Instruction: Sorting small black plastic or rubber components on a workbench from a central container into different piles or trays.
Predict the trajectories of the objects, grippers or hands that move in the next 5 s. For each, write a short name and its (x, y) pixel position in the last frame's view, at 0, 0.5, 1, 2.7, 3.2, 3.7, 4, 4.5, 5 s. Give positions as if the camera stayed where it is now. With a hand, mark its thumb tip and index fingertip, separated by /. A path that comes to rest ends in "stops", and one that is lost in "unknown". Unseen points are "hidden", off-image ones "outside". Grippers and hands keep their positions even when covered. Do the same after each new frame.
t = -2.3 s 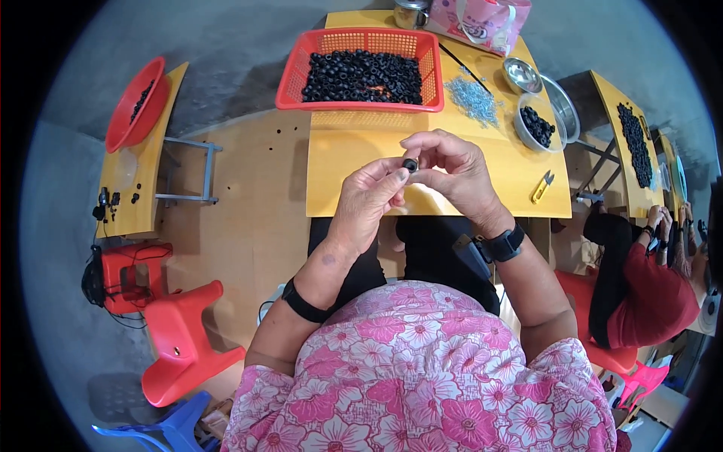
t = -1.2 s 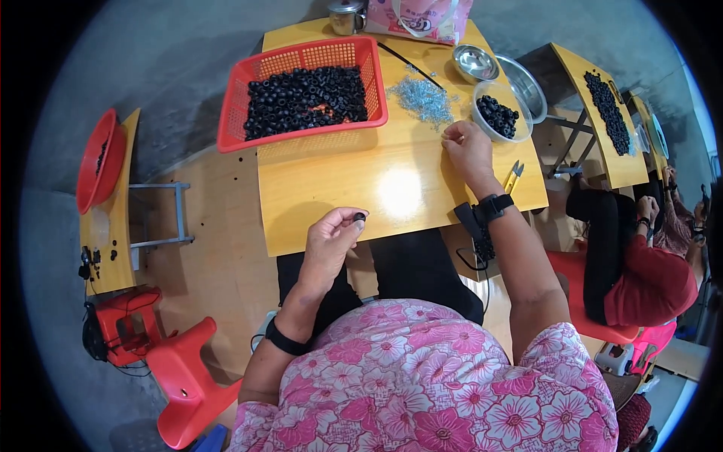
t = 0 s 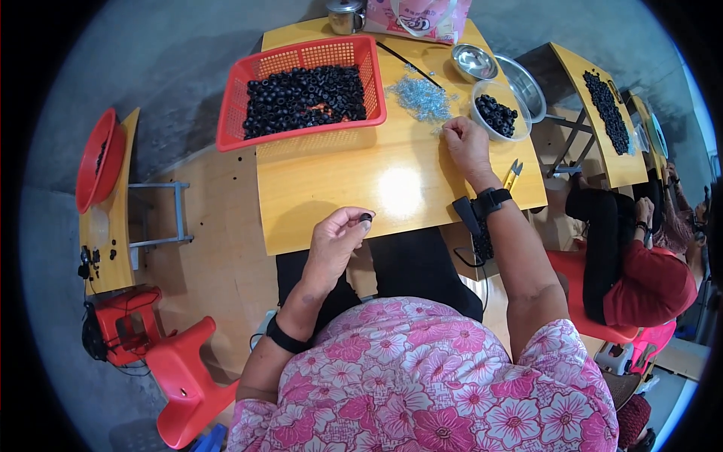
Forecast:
black plastic ring shell: (366, 217) (365, 217) (378, 203) (375, 221) (373, 227) (354, 200) (356, 204) (358, 204) (346, 222)
left hand: (367, 224)/(371, 215) (367, 223)/(372, 217) (376, 210)/(380, 201) (376, 232)/(375, 221) (376, 236)/(373, 229) (355, 209)/(358, 199) (357, 213)/(359, 203) (358, 213)/(360, 204) (347, 231)/(351, 214)
right hand: (447, 130)/(446, 130) (430, 143)/(432, 141) (435, 146)/(434, 147) (390, 222)/(385, 217) (376, 217)/(375, 216) (357, 105)/(350, 100) (362, 120)/(353, 119) (365, 113)/(354, 115) (379, 191)/(373, 167)

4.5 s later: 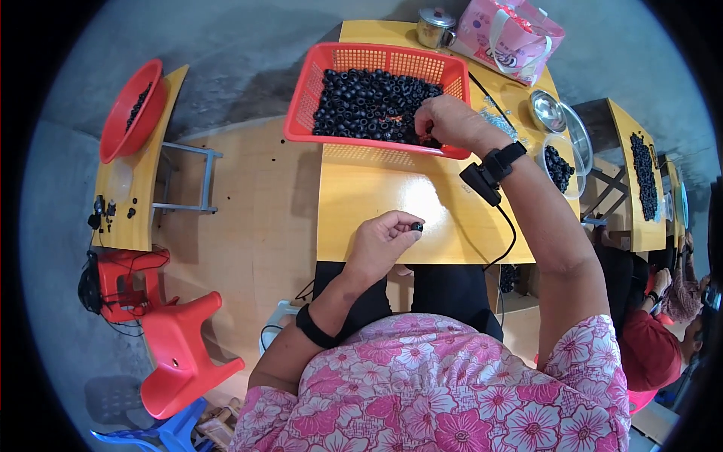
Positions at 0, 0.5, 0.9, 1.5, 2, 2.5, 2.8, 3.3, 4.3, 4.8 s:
black plastic ring shell: (417, 227) (418, 252) (431, 276) (431, 282) (429, 282) (427, 283) (428, 278) (424, 281) (427, 273) (428, 271)
small black plastic insert: hidden (461, 223) (453, 276) (444, 283) (440, 291) (436, 294) (436, 287) hidden hidden hidden
left hand: (416, 236)/(419, 228) (418, 260)/(423, 244) (431, 286)/(432, 272) (429, 292)/(429, 278) (429, 293)/(427, 280) (428, 291)/(425, 281) (428, 290)/(425, 278) (423, 284)/(422, 276) (427, 280)/(425, 267) (427, 279)/(426, 263)
right hand: (437, 135)/(425, 134) (462, 231)/(463, 209) (456, 282)/(458, 269) (452, 286)/(446, 279) (449, 290)/(440, 290) (448, 290)/(434, 292) (442, 286)/(435, 284) (440, 285)/(430, 282) (442, 268)/(429, 250) (442, 270)/(430, 277)

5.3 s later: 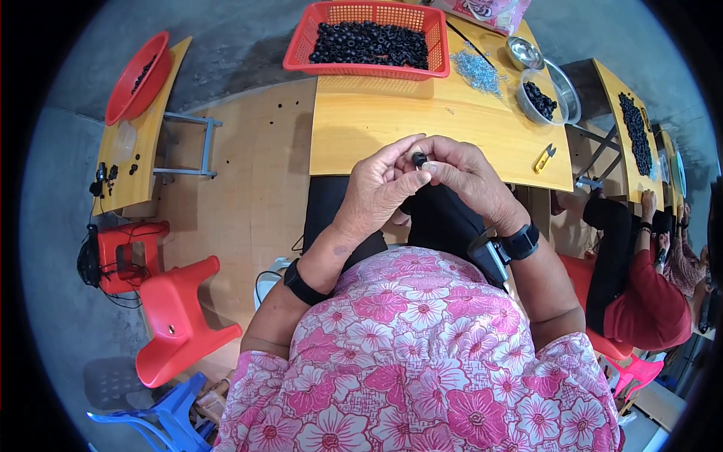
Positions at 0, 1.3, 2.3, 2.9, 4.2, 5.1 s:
left hand: (427, 173)/(421, 139) (432, 180)/(426, 149) (425, 170)/(424, 148) (427, 168)/(421, 142) (396, 163)/(402, 143) (394, 161)/(399, 144)
right hand: (423, 168)/(412, 162) (423, 177)/(416, 161) (422, 168)/(410, 157) (422, 167)/(412, 155) (407, 65)/(396, 58) (403, 80)/(400, 76)

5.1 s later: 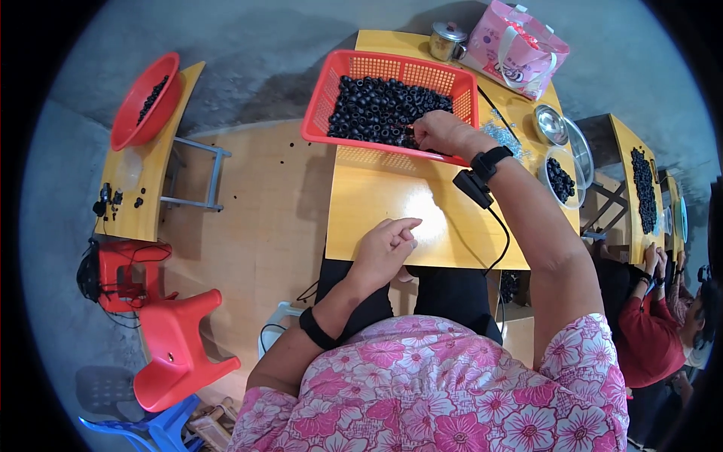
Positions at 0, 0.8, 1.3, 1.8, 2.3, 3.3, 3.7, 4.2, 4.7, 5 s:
black plastic ring shell: hidden (453, 202) (456, 250) (443, 256) (428, 242) (432, 243) (433, 252) (439, 259) (440, 265) (440, 259)
left hand: (411, 244)/(417, 224) (429, 237)/(430, 201) (445, 258)/(454, 230) (436, 265)/(444, 246) (429, 249)/(432, 238) (429, 252)/(434, 239) (430, 260)/(435, 246) (434, 267)/(439, 254) (438, 270)/(441, 256) (435, 265)/(440, 252)
right hand: (426, 148)/(423, 142) (461, 202)/(453, 189) (471, 247)/(461, 230) (453, 249)/(447, 241) (473, 204)/(476, 199) (481, 213)/(482, 209) (459, 250)/(458, 246) (454, 260)/(453, 253) (445, 259)/(443, 247) (445, 257)/(444, 249)

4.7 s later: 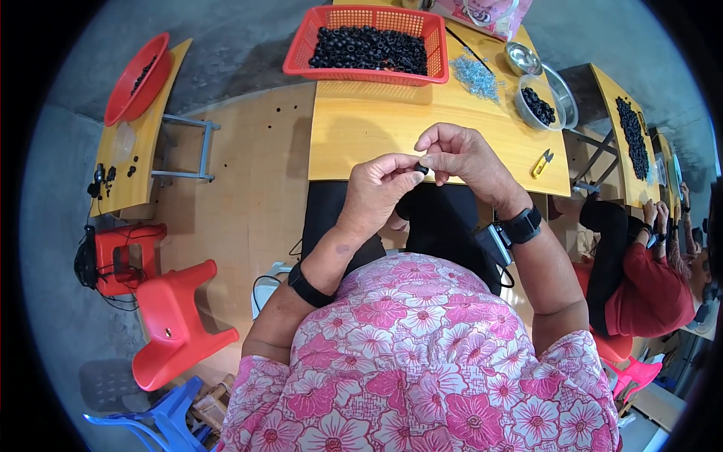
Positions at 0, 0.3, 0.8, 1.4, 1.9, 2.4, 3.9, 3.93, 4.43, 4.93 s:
black plastic ring shell: (420, 169) (420, 166) (417, 163) (414, 159) (418, 162) (412, 161) (414, 163) (414, 164) (407, 154) (410, 147)
small black plastic insert: hidden hidden hidden hidden hidden hidden hidden hidden (415, 62) (445, 106)
left hand: (419, 176)/(421, 163) (416, 173)/(420, 162) (417, 170)/(421, 159) (413, 168)/(415, 154) (417, 171)/(421, 158) (411, 168)/(415, 157) (410, 169)/(416, 161) (411, 169)/(416, 161) (406, 161)/(410, 152) (405, 154)/(410, 142)
right hand: (423, 159)/(421, 151) (423, 158)/(422, 154) (430, 150)/(427, 151) (425, 159)/(419, 146) (423, 157)/(417, 149) (463, 125)/(460, 126) (416, 87)/(407, 84) (415, 86)/(407, 84) (418, 67)/(414, 61) (455, 106)/(446, 100)

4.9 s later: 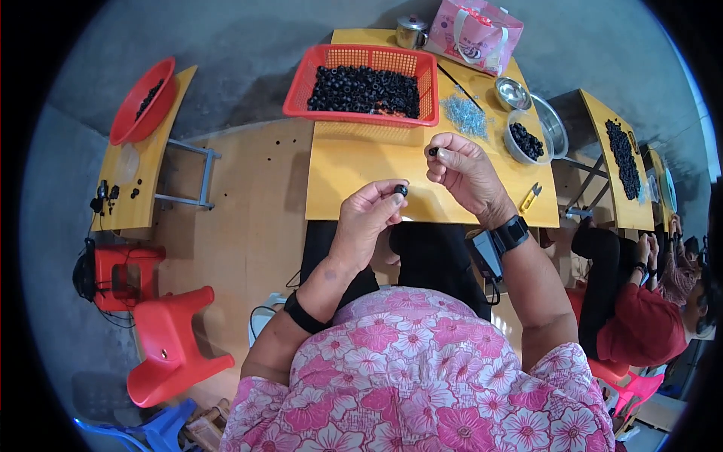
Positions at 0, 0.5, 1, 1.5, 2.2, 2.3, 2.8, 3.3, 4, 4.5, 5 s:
black plastic ring shell: (401, 190) (401, 207) (400, 212) (402, 212) (399, 214) (400, 214) (399, 214) (395, 208) (398, 213) (400, 215) (401, 221)
small black plastic insert: (434, 151) (419, 198) (413, 205) (412, 208) (405, 212) (406, 212) (405, 210) (400, 206) (404, 210) hidden hidden
left hand: (396, 198)/(401, 186) (394, 216)/(400, 201) (396, 220)/(400, 206) (399, 221)/(401, 209) (397, 222)/(398, 212) (397, 222)/(398, 212) (397, 221)/(399, 211) (395, 217)/(395, 207) (395, 219)/(398, 210) (397, 222)/(395, 209) (396, 228)/(395, 215)
right hand: (443, 151)/(435, 145) (427, 202)/(420, 188) (419, 210)/(412, 196) (417, 210)/(410, 199) (412, 216)/(405, 205) (413, 215)/(405, 204) (413, 209)/(405, 202) (408, 207)/(402, 199) (414, 203)/(401, 202) (414, 207)/(399, 221) (410, 211)/(401, 225)

